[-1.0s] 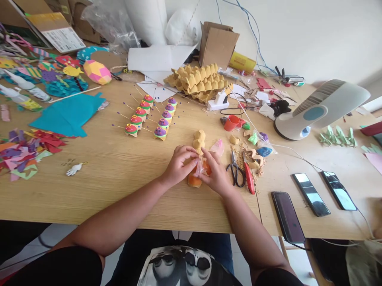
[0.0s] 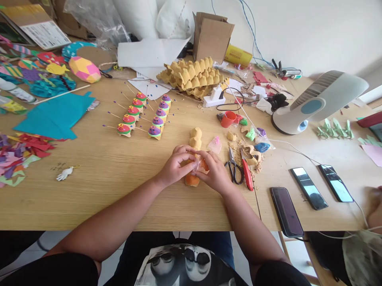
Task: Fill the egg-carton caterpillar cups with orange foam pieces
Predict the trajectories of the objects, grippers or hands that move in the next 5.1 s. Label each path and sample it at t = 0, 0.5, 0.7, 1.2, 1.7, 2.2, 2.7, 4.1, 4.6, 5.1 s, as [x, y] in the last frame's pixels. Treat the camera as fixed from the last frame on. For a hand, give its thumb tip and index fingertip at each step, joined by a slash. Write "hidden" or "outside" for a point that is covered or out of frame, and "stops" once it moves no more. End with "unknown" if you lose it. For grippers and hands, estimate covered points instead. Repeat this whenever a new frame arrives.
orange foam clay in plastic wrap: [200, 164] [199, 156] [199, 155] [200, 156] [204, 159] [204, 161] [200, 162] [195, 167] [195, 161] [208, 156]
left hand: [195, 162]/[196, 164] [197, 162]/[197, 163] [196, 163]/[197, 164] [192, 158]/[194, 159] [192, 155]/[190, 152] [197, 162]/[200, 155] [198, 164]/[200, 158] [197, 166]/[196, 165] [190, 156]/[188, 156] [185, 150]/[189, 149]
right hand: [191, 172]/[193, 152] [194, 165]/[199, 167] [198, 162]/[199, 168] [192, 170]/[199, 150] [199, 162]/[203, 156] [199, 162]/[201, 161] [205, 156]/[204, 156] [200, 164]/[195, 160] [206, 157]/[200, 154] [205, 157]/[205, 146]

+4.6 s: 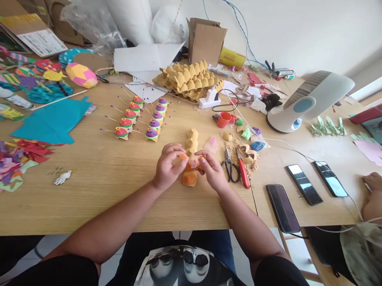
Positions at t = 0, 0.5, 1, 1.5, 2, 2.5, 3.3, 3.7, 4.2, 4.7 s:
orange foam clay in plastic wrap: [191, 161] [204, 155] [201, 159] [205, 157] [202, 164] [205, 165] [217, 156] hidden hidden hidden
left hand: [187, 157]/[185, 156] [182, 151]/[186, 149] [192, 162]/[194, 158] [189, 157]/[188, 146] [194, 163]/[193, 165] [194, 165]/[194, 167] [183, 151]/[188, 144] [195, 164]/[193, 159] [183, 150]/[183, 142] [185, 151]/[184, 144]
right hand: [202, 157]/[197, 154] [201, 156]/[201, 147] [200, 158]/[197, 152] [205, 155]/[203, 153] [194, 163]/[196, 162] [197, 162]/[196, 165] [212, 154]/[210, 155] [197, 161]/[196, 163] [205, 151]/[203, 161] [204, 153]/[197, 155]

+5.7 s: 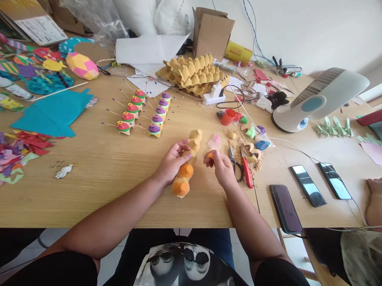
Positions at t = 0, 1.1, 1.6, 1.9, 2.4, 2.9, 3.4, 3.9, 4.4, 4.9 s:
egg-carton caterpillar strip: [187, 161] [196, 165] [196, 165] [196, 165] [196, 164] [202, 159] [198, 155] stops
orange foam clay in plastic wrap: [209, 158] hidden hidden hidden [222, 157] stops
left hand: [193, 154]/[188, 142] [196, 158]/[190, 151] [195, 157]/[188, 150] [195, 157]/[188, 150] [193, 156]/[185, 147] [195, 158]/[188, 149] [195, 158]/[193, 150] [193, 154]/[192, 149] [196, 158]/[196, 147] [195, 158]/[196, 150]
right hand: [215, 149]/[206, 164] [197, 162]/[202, 162] [200, 160]/[201, 161] [201, 156]/[204, 160] [211, 150]/[207, 151] [207, 154]/[207, 151] [201, 157]/[201, 149] [197, 158]/[198, 149] [199, 157]/[198, 147] [197, 159]/[198, 151]

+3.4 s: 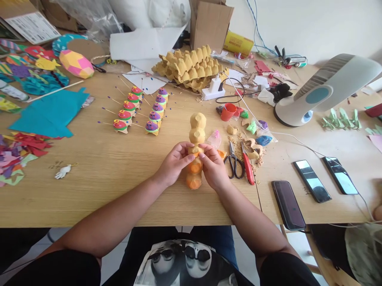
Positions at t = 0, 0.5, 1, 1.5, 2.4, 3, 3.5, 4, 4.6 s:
egg-carton caterpillar strip: [196, 153] [192, 155] [193, 155] [194, 154] [193, 158] [193, 160] [191, 155] [193, 159] [193, 160]

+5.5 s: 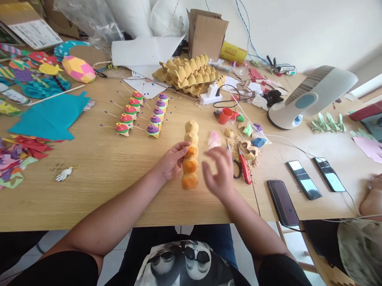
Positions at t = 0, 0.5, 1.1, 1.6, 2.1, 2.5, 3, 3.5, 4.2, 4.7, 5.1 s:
left hand: [190, 148]/[188, 144] [188, 149]/[187, 143] [189, 148]/[189, 144] [191, 151]/[190, 145] [194, 155]/[191, 145] [193, 154]/[192, 147] [191, 151]/[190, 149] [191, 151]/[190, 150] [194, 155]/[192, 147] [192, 152]/[190, 150] [191, 152]/[193, 146]

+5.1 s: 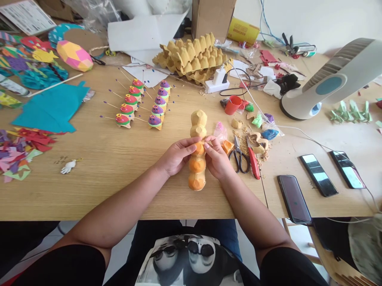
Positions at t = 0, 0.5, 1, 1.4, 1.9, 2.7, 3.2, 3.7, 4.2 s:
right hand: [204, 144]/[207, 141] [202, 147]/[205, 140] [199, 151]/[202, 141] [201, 147]/[201, 139] [200, 147]/[200, 141] [202, 146]/[202, 141] [205, 144]/[203, 140] stops

